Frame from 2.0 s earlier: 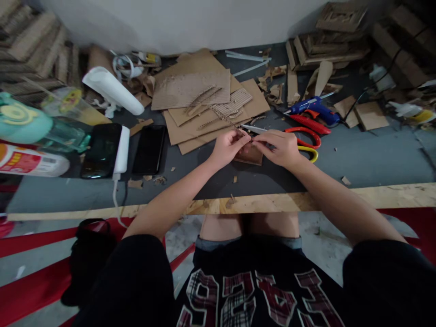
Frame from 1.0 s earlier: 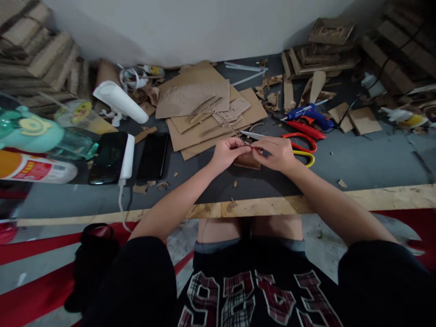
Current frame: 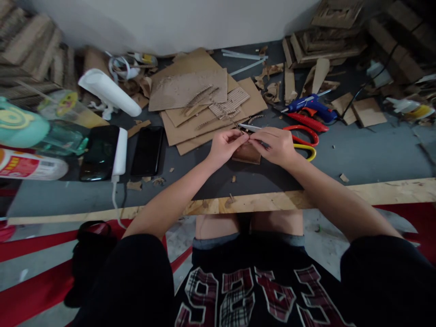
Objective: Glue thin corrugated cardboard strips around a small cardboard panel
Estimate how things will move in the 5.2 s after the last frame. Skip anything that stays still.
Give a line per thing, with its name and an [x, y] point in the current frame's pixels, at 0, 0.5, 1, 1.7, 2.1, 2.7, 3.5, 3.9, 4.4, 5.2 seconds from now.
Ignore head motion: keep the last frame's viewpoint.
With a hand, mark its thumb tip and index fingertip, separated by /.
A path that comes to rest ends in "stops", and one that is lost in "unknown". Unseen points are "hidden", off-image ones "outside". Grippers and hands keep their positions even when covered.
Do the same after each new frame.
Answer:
thin corrugated cardboard strip: [238, 125] [234, 125] [229, 122] [234, 123] [231, 122] [234, 125] [238, 122] [238, 116] [235, 113] [242, 114]

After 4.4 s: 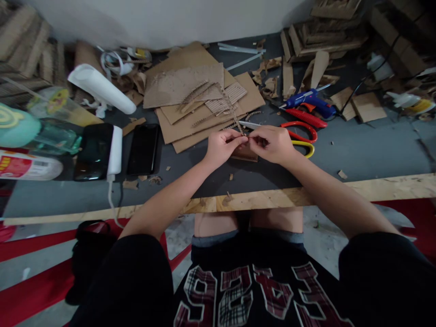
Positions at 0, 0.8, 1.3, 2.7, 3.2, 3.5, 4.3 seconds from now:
thin corrugated cardboard strip: [232, 109] [239, 110] [231, 115] [235, 116] [238, 116] [237, 109] [232, 105]
right hand: [252, 140]/[249, 142] [251, 140]/[249, 142] [251, 136]/[247, 137] [250, 134]/[248, 133] [250, 135]/[248, 134] [251, 136]/[249, 135] [252, 140]/[249, 140]

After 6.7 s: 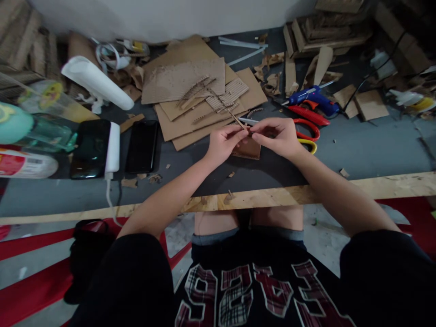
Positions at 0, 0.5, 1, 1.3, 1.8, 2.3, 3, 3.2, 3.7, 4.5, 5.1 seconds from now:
thin corrugated cardboard strip: [227, 108] [236, 102] [244, 101] [245, 101] [247, 104] [246, 109] [233, 107] [234, 111] [227, 112] [216, 106] [212, 103]
left hand: [249, 131]/[249, 132] [252, 134]/[250, 136] [255, 138]/[250, 141] [254, 137]/[250, 140] [253, 137]/[250, 142] [250, 143]/[247, 147] [247, 128]/[245, 144] [247, 129]/[243, 146] [250, 133]/[249, 138] [242, 123]/[242, 125] [238, 119]/[239, 121]
right hand: [251, 137]/[250, 132] [252, 139]/[251, 139] [253, 141]/[253, 142] [252, 141]/[252, 142] [256, 142]/[255, 143] [255, 145]/[255, 146] [249, 141]/[245, 135] [250, 141]/[245, 137] [253, 137]/[246, 134] [292, 97]/[255, 95] [300, 96]/[251, 94]

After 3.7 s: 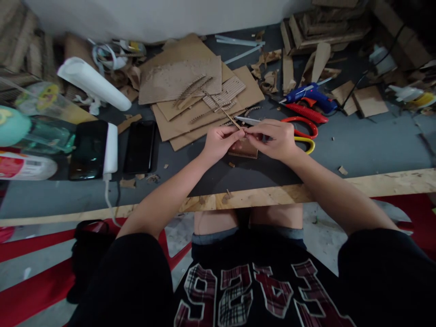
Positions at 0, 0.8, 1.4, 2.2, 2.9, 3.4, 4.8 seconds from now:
thin corrugated cardboard strip: [223, 111] [212, 106] [208, 103] [215, 104] [225, 106] [233, 105] [238, 104]
left hand: [246, 132]/[246, 137] [239, 122]/[239, 124] [234, 118]/[236, 121] [241, 123]/[241, 125] [246, 131]/[246, 134] [248, 134]/[246, 140] [248, 136]/[246, 141]
right hand: [249, 136]/[243, 133] [288, 95]/[251, 93] [295, 94]/[247, 93] [255, 126]/[253, 102] [248, 138]/[248, 138] stops

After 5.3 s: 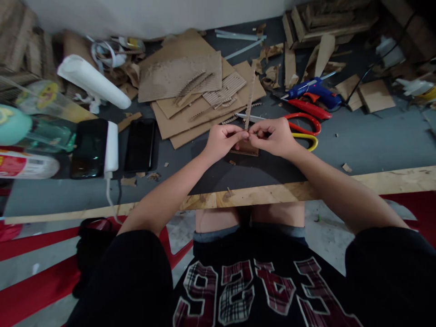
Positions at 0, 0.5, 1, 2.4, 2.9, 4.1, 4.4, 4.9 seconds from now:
thin corrugated cardboard strip: [250, 98] [247, 104] [261, 98] [249, 96] [250, 100] [242, 122] [245, 124] [244, 125]
left hand: [251, 134]/[247, 139] [251, 140]/[246, 139] [248, 135]/[246, 137] [242, 130]/[244, 131] [244, 133]/[244, 134] [257, 146]/[247, 140] [256, 146]/[246, 143] [256, 147]/[247, 148]
right hand: [251, 137]/[252, 141] [249, 136]/[252, 140] [251, 135]/[252, 139] [248, 132]/[245, 129] [251, 133]/[250, 134] [257, 139]/[256, 142] [258, 139]/[257, 143] [261, 141]/[264, 146]

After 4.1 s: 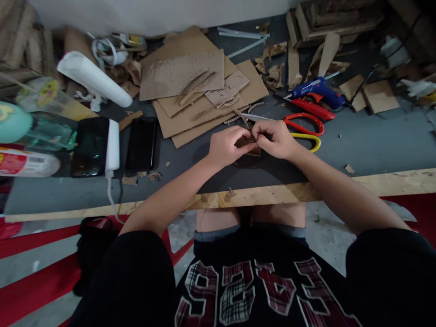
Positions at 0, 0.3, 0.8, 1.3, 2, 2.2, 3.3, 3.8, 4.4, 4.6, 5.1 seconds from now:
thin corrugated cardboard strip: [245, 122] [248, 124] [247, 125] [265, 106] [250, 111] [251, 108] [244, 98] [249, 108] [255, 109] [255, 112] [245, 125]
left hand: [260, 146]/[249, 140] [259, 146]/[249, 143] [259, 147]/[249, 148] [250, 136]/[241, 141] [250, 135]/[253, 119] [248, 134]/[253, 121] [249, 133]/[250, 118] [255, 136]/[250, 121] [249, 129]/[250, 126] [248, 127]/[249, 130] [234, 115]/[238, 120]
right hand: [259, 139]/[259, 142] [261, 139]/[260, 143] [264, 141]/[266, 147] [261, 132]/[259, 132] [253, 128]/[252, 131] [253, 129]/[251, 130] [252, 130]/[248, 117] [255, 130]/[251, 122] [255, 134]/[249, 117] [260, 138]/[250, 124] [265, 132]/[258, 126]

